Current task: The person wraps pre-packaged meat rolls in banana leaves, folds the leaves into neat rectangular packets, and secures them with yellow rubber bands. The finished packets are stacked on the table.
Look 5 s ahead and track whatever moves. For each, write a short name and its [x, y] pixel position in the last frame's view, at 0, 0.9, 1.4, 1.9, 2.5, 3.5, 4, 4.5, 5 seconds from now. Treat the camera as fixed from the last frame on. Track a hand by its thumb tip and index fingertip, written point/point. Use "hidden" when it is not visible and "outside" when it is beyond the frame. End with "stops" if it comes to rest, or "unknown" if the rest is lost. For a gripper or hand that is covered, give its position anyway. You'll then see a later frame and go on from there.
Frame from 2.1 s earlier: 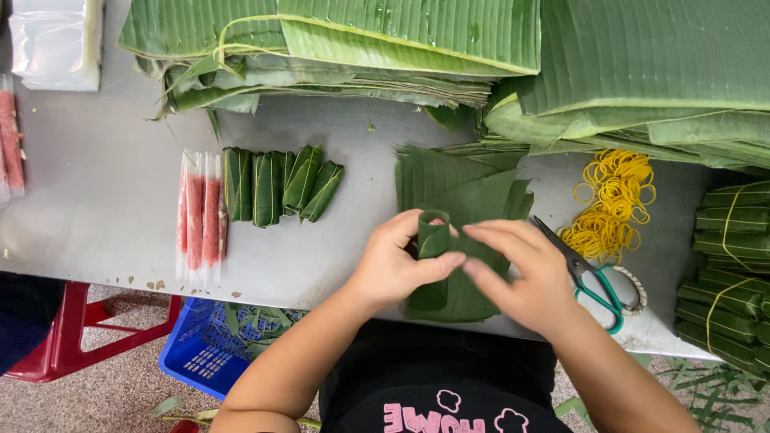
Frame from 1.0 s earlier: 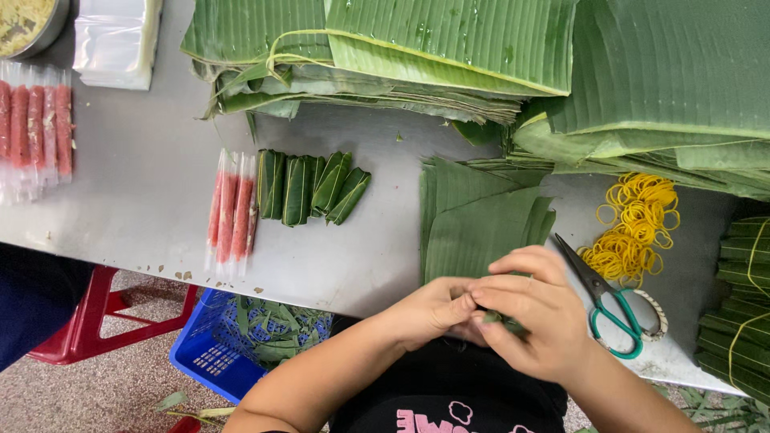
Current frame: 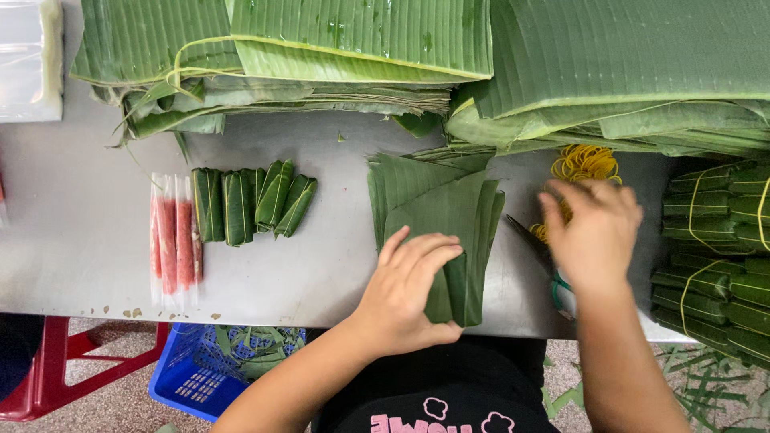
banana leaf packet: [438, 295] [420, 292] [402, 242] [393, 264] [404, 278] [212, 185] [213, 187] stops
yellow rubber band: hidden [442, 238] [397, 248] [395, 288] [420, 289] hidden hidden hidden hidden
large light green banana leaf: [361, 36] [361, 36] [361, 36] [361, 36] [361, 36] [409, 3] [283, 110] [295, 110] [470, 11]
left hand: [452, 326]/[452, 253] [413, 340]/[415, 242] [402, 292]/[398, 207] [417, 288]/[361, 238] [408, 328]/[396, 220] [241, 221]/[226, 185] [195, 156]/[218, 138] [203, 163]/[230, 145] outside
right hand: [539, 203]/[547, 190] [475, 213]/[471, 240] [406, 295]/[418, 289] [454, 242]/[416, 218] [419, 267]/[405, 250] outside [375, 187]/[366, 180] [425, 164]/[421, 160] [450, 146]/[434, 125]

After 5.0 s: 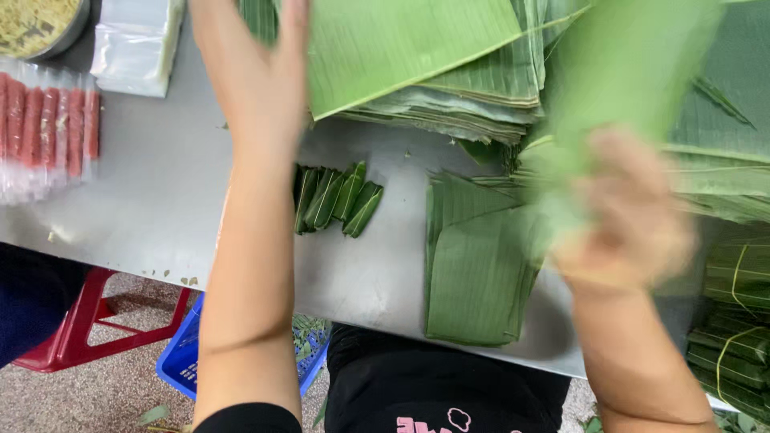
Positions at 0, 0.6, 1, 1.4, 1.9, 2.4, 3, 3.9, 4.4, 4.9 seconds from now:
large light green banana leaf: [626, 78] [447, 140] [540, 143] [368, 141] [469, 59] [427, 82] stops
narrow banana leaf strip: hidden [278, 122] [227, 140] [226, 127] [146, 275] [425, 202] [462, 324] [474, 235] [473, 237] [475, 244]
plastic-wrapped pink meat roll: [233, 222] [233, 222] [233, 222] [233, 222] [233, 222] [233, 222] [233, 222] [239, 201] [243, 210] [454, 285]
left hand: outside [339, 191]/[345, 177] [248, 161]/[281, 138] [346, 197]/[347, 202] [87, 263]/[68, 261] [422, 295]/[421, 275] [459, 346]/[446, 309] [259, 218]/[253, 212] [244, 232]/[231, 205] [420, 273]/[432, 273]
right hand: [590, 194]/[588, 175] [516, 218]/[506, 217] [559, 240]/[559, 219] [493, 228]/[476, 238] [474, 76]/[443, 111] [437, 217]/[420, 213] [470, 313]/[488, 304] [461, 303]/[445, 277] [456, 307]/[444, 274] [497, 288]/[489, 310]

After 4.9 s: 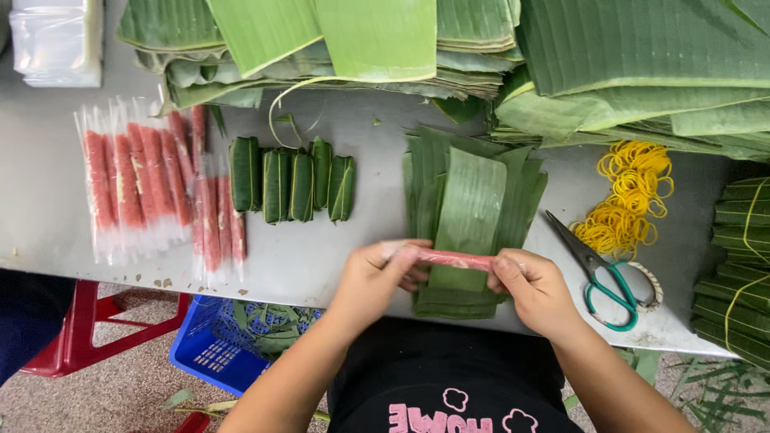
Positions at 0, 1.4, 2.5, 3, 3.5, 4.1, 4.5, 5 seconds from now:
narrow banana leaf strip: [469, 214] [466, 189] [462, 234] [463, 232] hidden hidden hidden hidden
dark green banana leaf wrapper: [503, 229] [503, 229] [503, 229] [472, 230] [472, 215] [466, 181] [482, 246] [484, 271]
left hand: [412, 252]/[426, 250] [451, 226]/[449, 208] [441, 285]/[446, 270] [455, 266]/[457, 244] [459, 240]/[461, 219] [463, 197]/[462, 157] [481, 268]/[487, 215] [477, 292]/[472, 206]
right hand: [497, 260]/[490, 283] [471, 229]/[468, 202] [474, 293]/[467, 244] [470, 266]/[473, 236] [472, 238]/[469, 205] [477, 202]/[477, 162] [501, 246]/[473, 198] [486, 315]/[484, 248]

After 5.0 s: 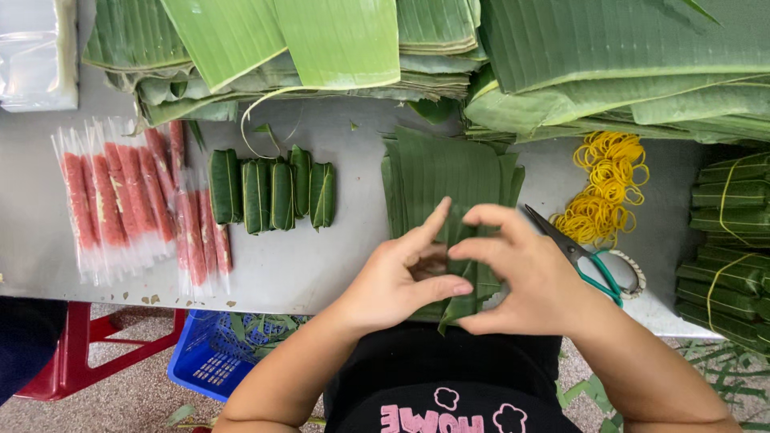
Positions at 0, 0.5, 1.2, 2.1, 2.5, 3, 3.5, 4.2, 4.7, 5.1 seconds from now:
dark green banana leaf wrapper: [460, 274] [457, 280] [469, 276] [476, 271] [473, 269] [483, 282] [474, 278] [484, 260] [475, 247] [439, 258]
teal-handled scissors: [580, 255] [580, 255] [580, 255] [601, 261] [536, 229] stops
pile of yellow rubber bands: [603, 190] [603, 190] [603, 190] [603, 190] [603, 190] [589, 169] [577, 185] stops
yellow rubber band: hidden hidden hidden hidden hidden hidden [578, 178] [475, 254] [452, 257] [444, 260]
left hand: [458, 294]/[449, 209] [449, 316]/[462, 234] [465, 314]/[464, 244] [465, 321]/[460, 225] [461, 320]/[453, 223] [470, 329]/[462, 236] [463, 327]/[453, 233] [465, 320]/[485, 213] [461, 298]/[461, 207] [450, 289]/[401, 208]
right hand: [469, 316]/[462, 251] [454, 332]/[446, 274] [477, 299]/[472, 259] [576, 281]/[607, 256] [560, 252]/[573, 248] [570, 159]/[614, 130] [583, 182]/[590, 180] [499, 249]/[498, 249] [468, 295]/[489, 298] [568, 288]/[507, 282]

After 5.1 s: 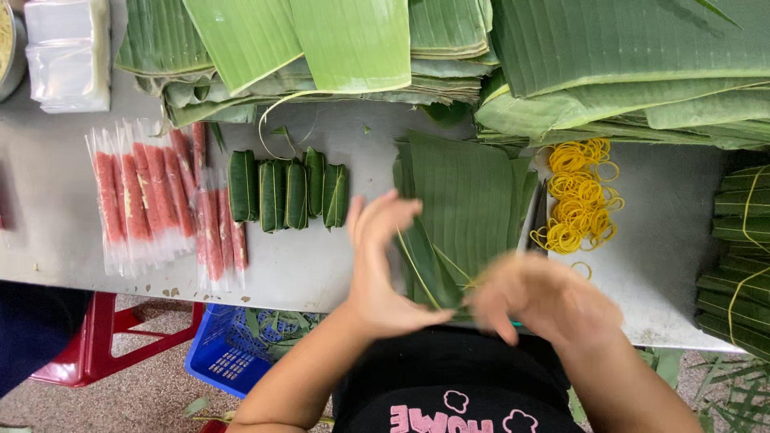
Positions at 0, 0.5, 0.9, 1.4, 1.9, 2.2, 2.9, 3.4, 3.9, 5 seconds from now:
large light green banana leaf: [353, 42] [353, 42] [353, 42] [345, 97] [404, 158] [223, 191] [463, 166] [624, 202] [601, 156] [459, 300]
dark green banana leaf wrapper: [428, 265] [437, 250] [400, 318] [312, 208] [317, 195] stops
yellow rubber band: [443, 267] [451, 262] [402, 316] hidden hidden hidden hidden hidden hidden hidden
left hand: [449, 297]/[401, 213] [466, 295]/[423, 209] [387, 373]/[411, 258] [316, 222]/[313, 186] [396, 225]/[407, 222] [277, 195]/[288, 176] [459, 275]/[460, 259] [403, 313]/[372, 322] [471, 307]/[456, 213] [458, 314]/[455, 307]
right hand: [568, 299]/[506, 291] [453, 297]/[443, 260] [441, 265]/[426, 274] [383, 200]/[377, 198] [511, 263]/[506, 281] outside/[732, 278] [487, 231]/[485, 208] [749, 137]/[714, 121] [525, 247]/[527, 212] [478, 268]/[485, 260]

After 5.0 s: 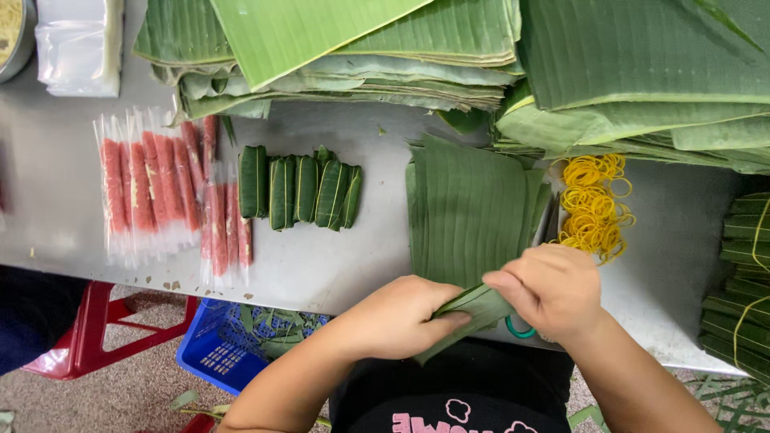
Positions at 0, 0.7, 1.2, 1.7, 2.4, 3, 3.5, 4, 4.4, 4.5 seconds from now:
large light green banana leaf: [472, 313] [476, 210] [468, 222] [468, 222] [463, 215] [463, 198] [461, 180] [451, 240] [459, 234] [466, 239]
plastic-wrapped pink meat roll: [208, 229] [220, 204] [444, 253] [459, 259] [451, 258] hidden hidden hidden hidden hidden
dark green banana leaf wrapper: [473, 216] [473, 216] [473, 216] [473, 216] [473, 216] [473, 216] [473, 216] [473, 216] [466, 203] [465, 201]
left hand: [468, 325]/[463, 318] [225, 212]/[209, 210] [409, 245]/[425, 240] [422, 253]/[397, 264] [436, 278]/[436, 256] [449, 231]/[448, 216] [450, 196]/[450, 180] [442, 298]/[453, 275] [447, 237]/[459, 210] [450, 247]/[463, 231]
right hand: [489, 279]/[497, 272] [454, 273]/[439, 249] [488, 270]/[486, 276] [494, 263]/[491, 274] [462, 286]/[463, 262] [466, 240]/[467, 216] [477, 214]/[469, 187] [467, 268]/[462, 235] [469, 263]/[472, 240] [469, 267]/[469, 240]

